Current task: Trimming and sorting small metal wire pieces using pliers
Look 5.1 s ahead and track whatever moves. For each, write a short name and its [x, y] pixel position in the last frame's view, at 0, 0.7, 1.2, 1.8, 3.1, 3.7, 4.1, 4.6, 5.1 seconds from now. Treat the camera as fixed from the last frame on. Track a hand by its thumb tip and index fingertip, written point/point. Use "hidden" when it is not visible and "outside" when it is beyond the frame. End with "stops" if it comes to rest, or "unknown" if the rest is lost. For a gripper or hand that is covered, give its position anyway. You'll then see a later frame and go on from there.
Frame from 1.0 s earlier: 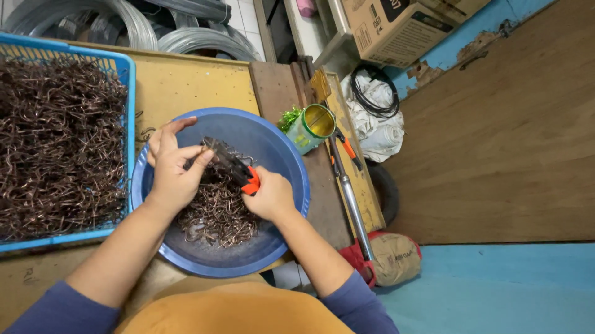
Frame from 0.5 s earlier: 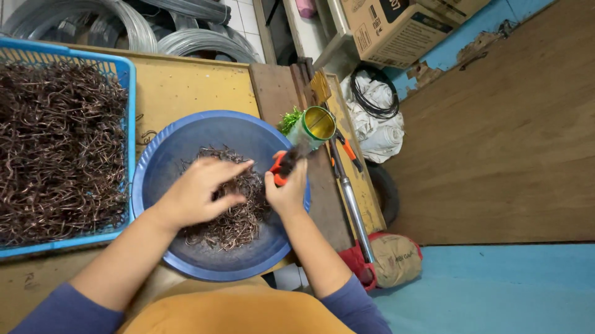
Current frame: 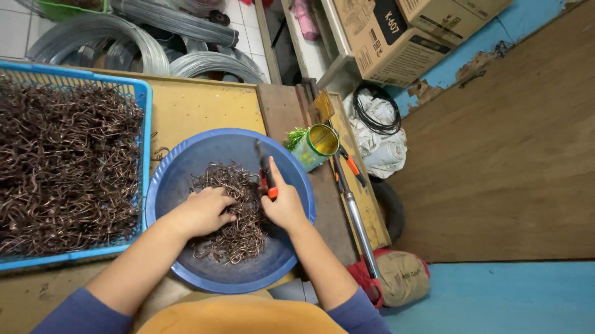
orange-handled cutting pliers: [267, 174] [255, 181] [257, 182] [254, 186] [252, 189] [254, 186] [262, 173] [271, 167] [258, 179]
small bunch of bent copper-colored wire pieces: hidden hidden hidden hidden hidden [130, 161] [220, 180] [222, 176] [217, 176]
left hand: [233, 218]/[233, 204] [232, 209]/[233, 207] [228, 184]/[225, 175] [127, 171]/[96, 153] [100, 172]/[98, 155] [129, 168]/[136, 160] [224, 182]/[225, 179] [233, 180]/[228, 181] [224, 179]/[222, 184]
right hand: [264, 199]/[269, 159] [267, 200]/[267, 163] [260, 197]/[267, 166] [258, 201]/[263, 167] [254, 202]/[259, 172] [256, 198]/[260, 170] [257, 190]/[266, 180] [265, 190]/[265, 192] [255, 205]/[257, 199]

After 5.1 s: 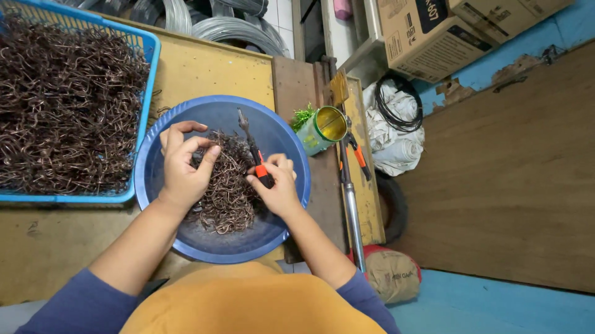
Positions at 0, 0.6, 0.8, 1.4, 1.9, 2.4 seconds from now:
left hand: [218, 147]/[214, 151] [208, 143]/[204, 148] stops

